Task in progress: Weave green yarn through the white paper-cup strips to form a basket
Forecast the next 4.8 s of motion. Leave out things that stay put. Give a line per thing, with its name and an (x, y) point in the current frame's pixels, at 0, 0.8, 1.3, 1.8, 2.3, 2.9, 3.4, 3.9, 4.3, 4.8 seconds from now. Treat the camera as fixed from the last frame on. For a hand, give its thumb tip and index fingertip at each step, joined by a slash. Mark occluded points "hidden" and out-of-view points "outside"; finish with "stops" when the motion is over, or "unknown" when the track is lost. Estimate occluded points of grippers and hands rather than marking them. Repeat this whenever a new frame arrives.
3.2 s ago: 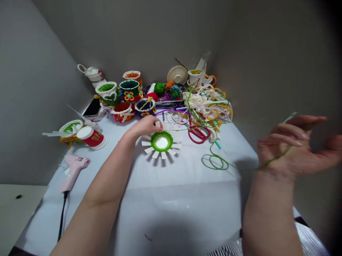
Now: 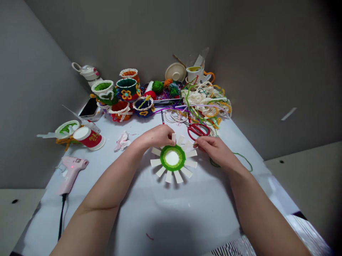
white slit paper cup with green weaving: (173, 158) (172, 154) (173, 150) (174, 155) (172, 154) (172, 150) (173, 149) (177, 147) (176, 154) (175, 158)
green yarn strand: (235, 156) (235, 156) (234, 154) (235, 155) (216, 163) (234, 153) stops
left hand: (174, 144)/(172, 145) (172, 140)/(171, 140) (172, 138)/(170, 138) (179, 143)/(179, 139) (176, 143)/(173, 142) (174, 138)/(170, 137) (175, 135)/(171, 136) (174, 134)/(171, 133) (180, 142)/(180, 139) (177, 144)/(174, 145)
right hand: (195, 140)/(194, 149) (196, 146)/(193, 146) (194, 144)/(198, 155) (192, 150)/(192, 156) (198, 141)/(198, 147) (192, 151)/(195, 158) (189, 151)/(188, 143) (192, 144)/(193, 148) (192, 146)/(193, 152) (198, 138)/(195, 139)

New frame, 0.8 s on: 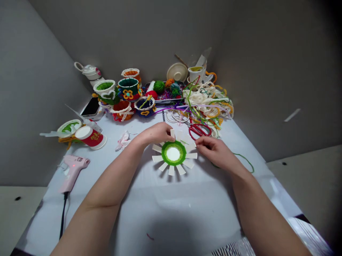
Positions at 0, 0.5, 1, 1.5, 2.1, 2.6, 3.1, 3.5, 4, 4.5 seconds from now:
white slit paper cup with green weaving: (173, 154) (174, 150) (175, 156) (173, 154) (173, 150) (174, 149) (178, 147) (177, 154) stops
green yarn strand: (237, 156) (236, 155) (237, 156) (217, 163) (236, 154) (237, 154) (237, 155) (236, 154) (238, 155) (239, 155)
left hand: (173, 140)/(172, 140) (173, 138)/(171, 138) (180, 143)/(180, 139) (178, 143)/(174, 143) (175, 138)/(171, 137) (177, 135)/(172, 136) (175, 134)/(172, 133) (182, 142)/(182, 139) (179, 144)/(175, 145) (177, 142)/(174, 143)
right hand: (197, 147)/(194, 146) (195, 144)/(199, 156) (193, 150)/(193, 156) (200, 142)/(200, 147) (193, 151)/(196, 158) (190, 151)/(189, 143) (193, 144)/(195, 149) (193, 147)/(194, 152) (200, 138)/(197, 139) (204, 142)/(201, 137)

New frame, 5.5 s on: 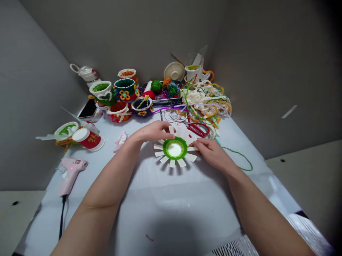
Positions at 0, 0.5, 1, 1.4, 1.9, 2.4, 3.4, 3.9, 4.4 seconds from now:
white slit paper cup with green weaving: (175, 149) (176, 160) (173, 158) (173, 153) (174, 150) (177, 148) (172, 155) stops
left hand: (175, 138)/(174, 136) (178, 146)/(178, 146) (177, 144)/(174, 144) (175, 140)/(171, 140) (176, 137)/(172, 137) (175, 135)/(171, 136) (175, 141)/(172, 141) (173, 138)/(170, 138) (169, 140)/(169, 139)
right hand: (194, 143)/(190, 149) (193, 147)/(191, 155) (197, 139)/(198, 148) (197, 143)/(200, 151) (191, 153)/(188, 145) (195, 138)/(193, 147) (193, 143)/(194, 148) (196, 145)/(197, 150) (193, 152)/(190, 156)

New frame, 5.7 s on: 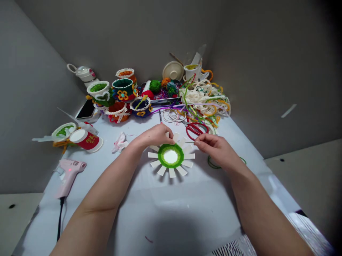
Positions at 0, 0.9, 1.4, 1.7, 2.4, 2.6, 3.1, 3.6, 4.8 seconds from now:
white slit paper cup with green weaving: (170, 156) (171, 155) (171, 156) (171, 153) (170, 151) (169, 150) (169, 154) (169, 159) (168, 149)
green yarn strand: (214, 164) (232, 156) (232, 156) (233, 156) (212, 164) (212, 165) (228, 155) (228, 155) (186, 148)
left hand: (174, 143)/(171, 143) (168, 143)/(168, 141) (175, 144)/(172, 142) (172, 140)/(169, 140) (171, 139)/(167, 138) (169, 138)/(166, 138) (171, 141)/(179, 128) (173, 148)/(171, 145) (169, 138)/(166, 138)
right hand: (195, 142)/(196, 146) (190, 153)/(186, 155) (189, 153)/(184, 155) (190, 150)/(190, 154) (196, 144)/(196, 149) (195, 149)/(196, 154) (188, 153)/(187, 157) (188, 152)/(190, 157) (192, 153)/(191, 158)

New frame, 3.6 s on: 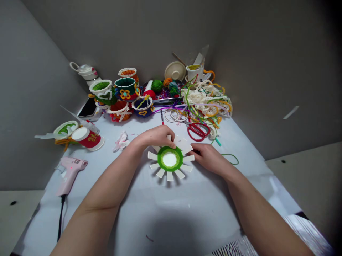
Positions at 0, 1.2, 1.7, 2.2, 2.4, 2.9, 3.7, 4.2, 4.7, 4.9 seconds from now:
white slit paper cup with green weaving: (170, 159) (170, 149) (171, 153) (169, 160) (169, 160) (172, 151) (172, 149) (174, 150) (172, 157) (172, 150)
green yarn strand: (230, 156) (188, 147) (223, 156) (223, 155) (223, 155) (207, 159) (191, 150) (194, 151) (194, 153) (202, 160)
left hand: (175, 147)/(173, 145) (171, 138)/(167, 137) (173, 140)/(175, 128) (170, 146)/(174, 142) (171, 146)/(171, 146) (170, 138)/(170, 138) (168, 139)/(167, 138) (178, 138)/(180, 129) (173, 144)/(173, 144) (171, 138)/(170, 138)
right hand: (189, 152)/(191, 157) (193, 154)/(193, 158) (191, 155)/(188, 158) (191, 153)/(187, 157) (190, 153)/(188, 157) (197, 142)/(198, 147) (193, 153)/(191, 157) (192, 152)/(186, 154) (191, 153)/(187, 155) (193, 149)/(192, 153)

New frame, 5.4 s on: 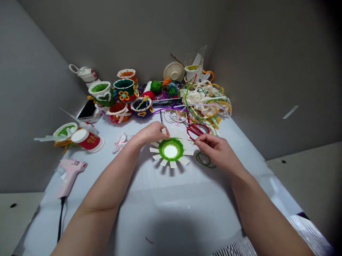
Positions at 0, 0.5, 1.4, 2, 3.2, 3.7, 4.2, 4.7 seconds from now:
white slit paper cup with green weaving: (171, 150) (171, 150) (170, 157) (170, 152) stops
green yarn strand: (204, 159) (190, 151) (192, 152) (203, 158) hidden (198, 160) (201, 159) (191, 152)
left hand: (169, 138)/(168, 138) (164, 140)/(164, 138) (173, 146)/(170, 145) (171, 139)/(167, 140) (174, 142)/(178, 134) (172, 142)/(168, 143) (171, 140)/(167, 141) (165, 142)/(166, 140)
right hand: (196, 143)/(196, 146) (191, 154)/(190, 159) (190, 153)/(187, 156) (196, 143)/(197, 147) unknown

